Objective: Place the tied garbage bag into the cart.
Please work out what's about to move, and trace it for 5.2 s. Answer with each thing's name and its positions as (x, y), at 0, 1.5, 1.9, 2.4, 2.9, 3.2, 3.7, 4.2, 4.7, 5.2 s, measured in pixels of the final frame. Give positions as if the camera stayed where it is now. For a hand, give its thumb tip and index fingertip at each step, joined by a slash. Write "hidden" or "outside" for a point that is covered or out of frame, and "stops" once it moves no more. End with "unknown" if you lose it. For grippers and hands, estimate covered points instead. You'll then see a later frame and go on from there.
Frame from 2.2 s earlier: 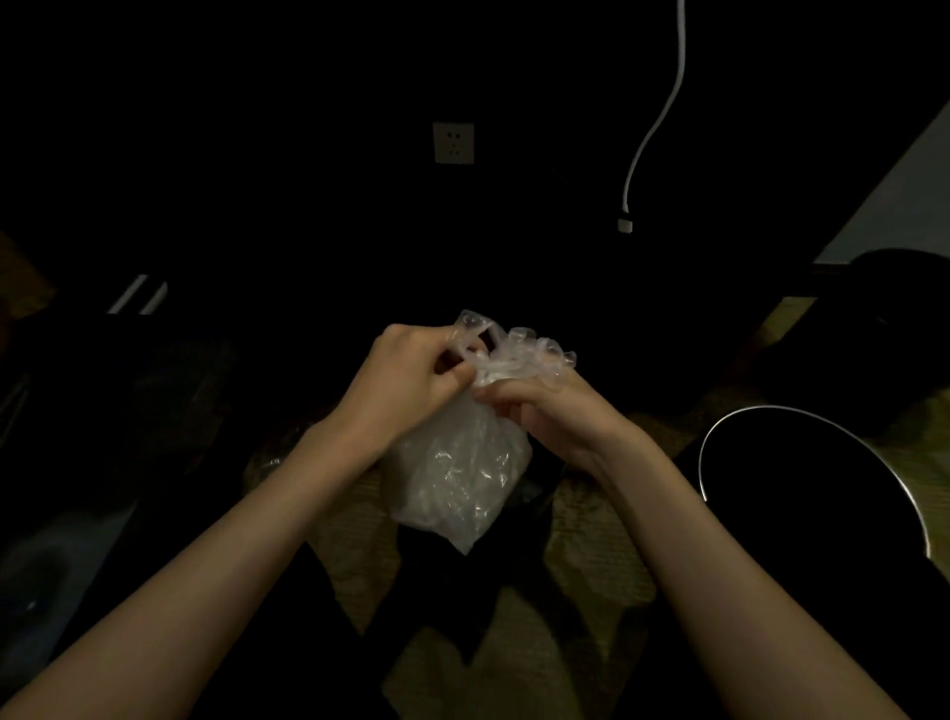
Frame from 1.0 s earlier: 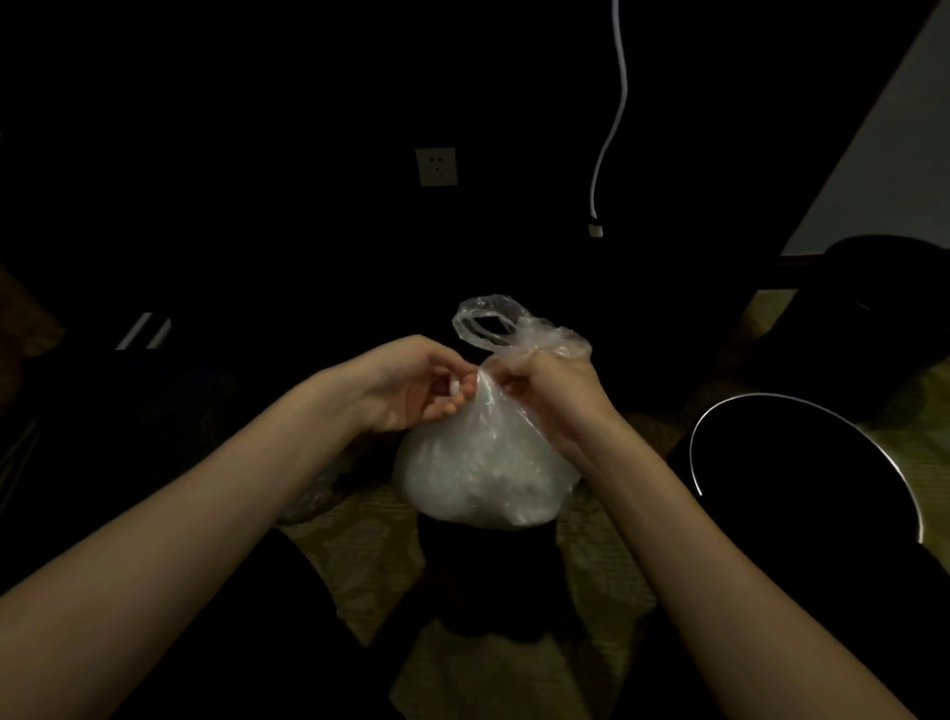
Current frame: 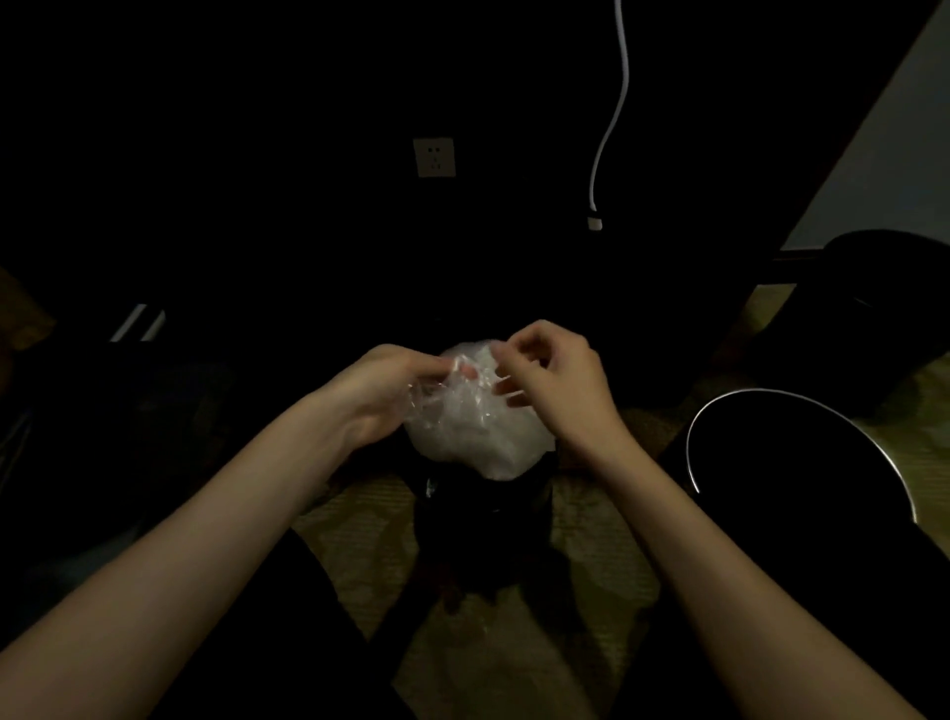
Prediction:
small translucent garbage bag: (478, 416) (469, 440) (485, 422) (507, 398) hidden hidden hidden hidden hidden hidden
left hand: (461, 369)/(474, 373) (472, 377)/(469, 364) (462, 349)/(459, 343) (451, 335)/(428, 319) unknown
right hand: (496, 346)/(501, 359) (471, 380)/(462, 358) (489, 359)/(493, 365) (510, 348)/(523, 368) unknown

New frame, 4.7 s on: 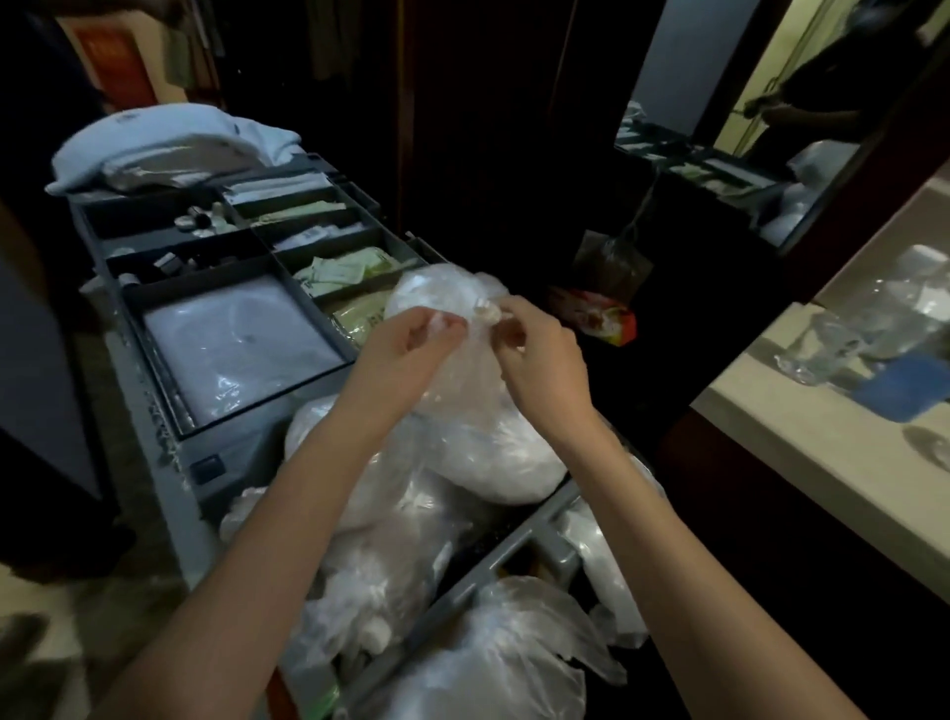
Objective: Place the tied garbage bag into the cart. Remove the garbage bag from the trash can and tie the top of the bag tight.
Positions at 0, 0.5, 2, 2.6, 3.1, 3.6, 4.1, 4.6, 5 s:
small translucent garbage bag: (453, 344) (447, 374) hidden hidden hidden hidden hidden hidden hidden
left hand: (457, 321)/(466, 326) (525, 398)/(539, 406) unknown
right hand: (498, 329)/(479, 310) (540, 403)/(530, 392) unknown

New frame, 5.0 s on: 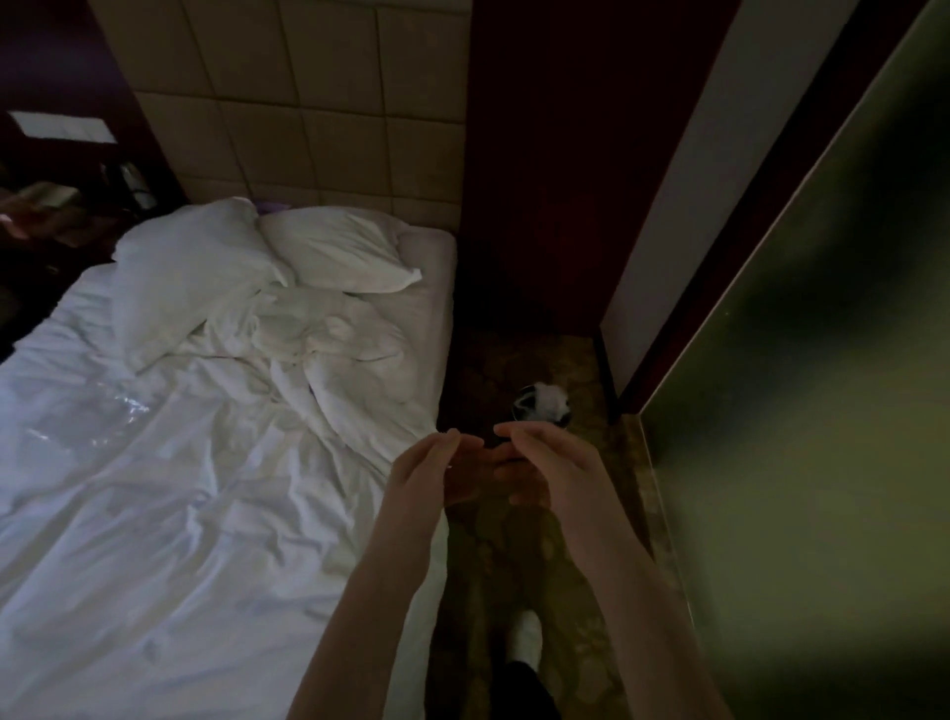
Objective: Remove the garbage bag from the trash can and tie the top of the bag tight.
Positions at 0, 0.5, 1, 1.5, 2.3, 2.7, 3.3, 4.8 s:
black trash can sleeve with metal rim: (534, 416) (534, 416) (534, 416) (534, 416) (534, 416) (534, 416) (539, 420) (575, 384)
left hand: (452, 440)/(483, 449) (534, 268)/(553, 277) (590, 212)/(605, 221) (612, 183)/(620, 193) (530, 320)/(530, 326) (499, 323)/(497, 328) (529, 373)/(526, 376) (545, 342)/(543, 345)
right hand: (517, 431)/(494, 431) (572, 259)/(558, 261) (637, 212)/(626, 211) (651, 196)/(644, 186) (540, 350)/(537, 349) (503, 356)/(501, 353) (540, 415)/(536, 410) (553, 390)/(552, 402)

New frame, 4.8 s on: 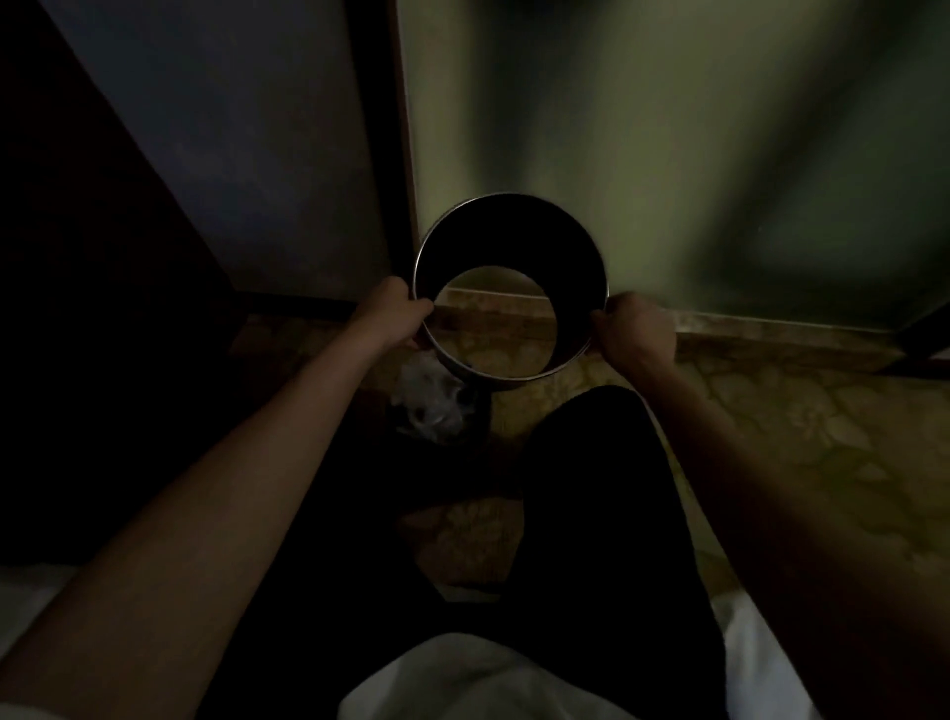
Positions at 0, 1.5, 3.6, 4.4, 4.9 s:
translucent garbage bag with crumpled white waste: (435, 398) (435, 398) (442, 380) (427, 351) (417, 327)
black trash can sleeve with metal rim: (509, 291) (592, 379) stops
left hand: (424, 307)/(420, 317) (507, 355)/(503, 365) (378, 386)/(384, 379) (345, 309)/(348, 320) (350, 279)/(304, 271)
right hand: (595, 309)/(603, 324) (606, 338)/(610, 350) (512, 391)/(503, 392) (521, 329)/(527, 333) (600, 237)/(577, 222)

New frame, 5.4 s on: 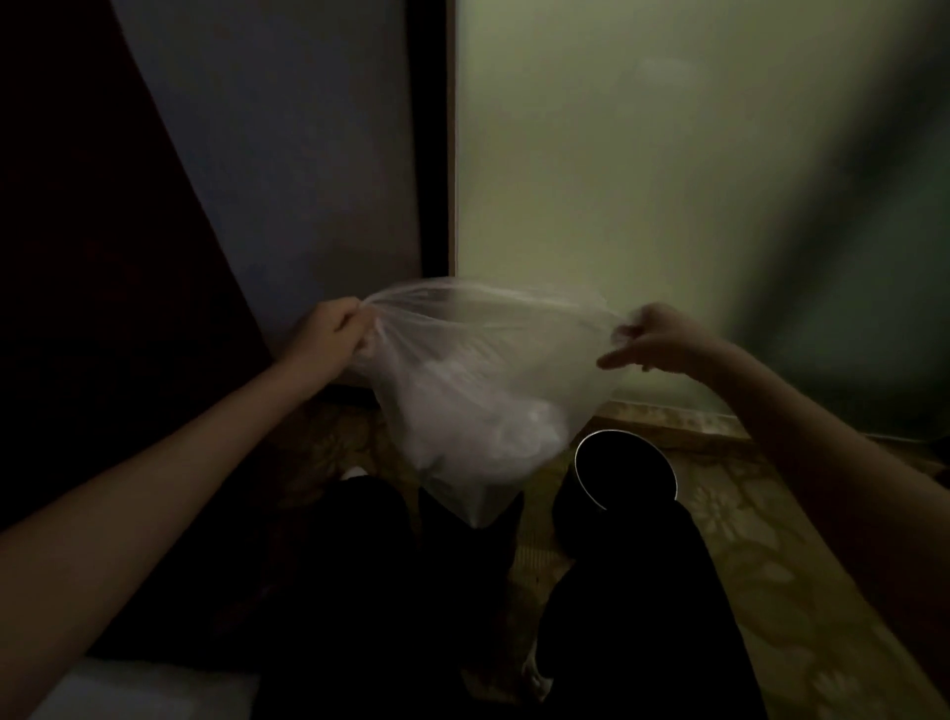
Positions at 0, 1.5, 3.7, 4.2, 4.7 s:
translucent garbage bag with crumpled white waste: (478, 401) (537, 408) hidden hidden (573, 496)
left hand: (369, 309)/(367, 339) (536, 268)/(555, 295) unknown
right hand: (606, 361)/(619, 361) (570, 258)/(554, 227) unknown

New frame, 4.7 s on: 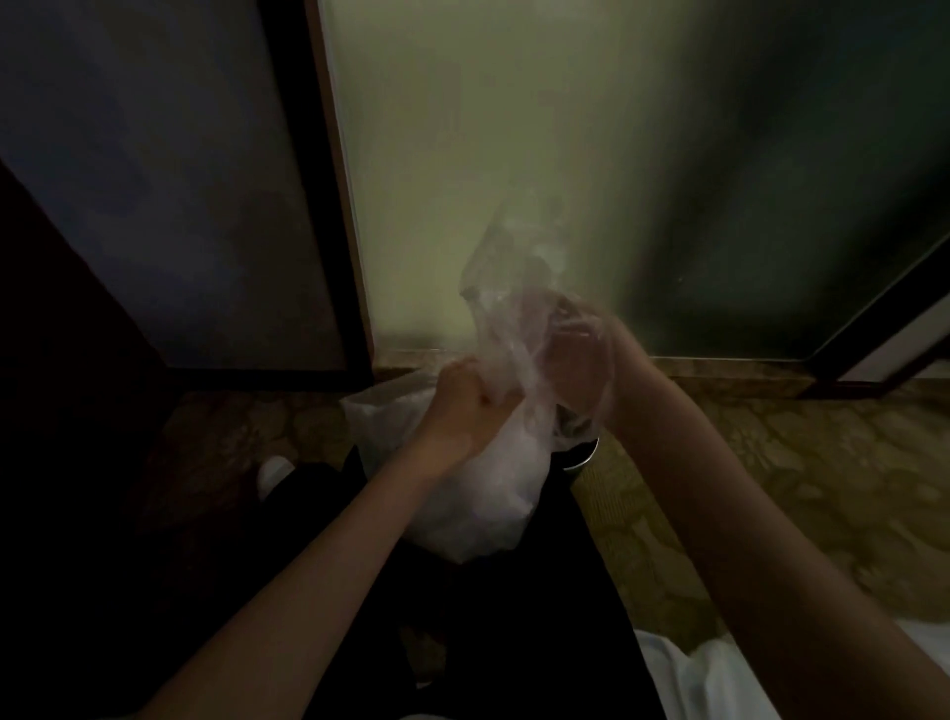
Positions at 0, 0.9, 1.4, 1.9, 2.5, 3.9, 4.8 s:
translucent garbage bag with crumpled white waste: (482, 468) (466, 402) (438, 418) (448, 416) (359, 363) (399, 327) (392, 341)
left hand: (513, 380)/(502, 406) (438, 336)/(449, 356) (442, 326)/(450, 341) (412, 320)/(418, 324) (425, 249)/(444, 261) (371, 131)/(373, 156) (365, 177)/(350, 209)
right hand: (550, 301)/(542, 310) (428, 448)/(438, 436) (448, 409)/(475, 408) (444, 408)/(468, 344) (387, 410)/(399, 371) outside (693, 63)/(655, 53)

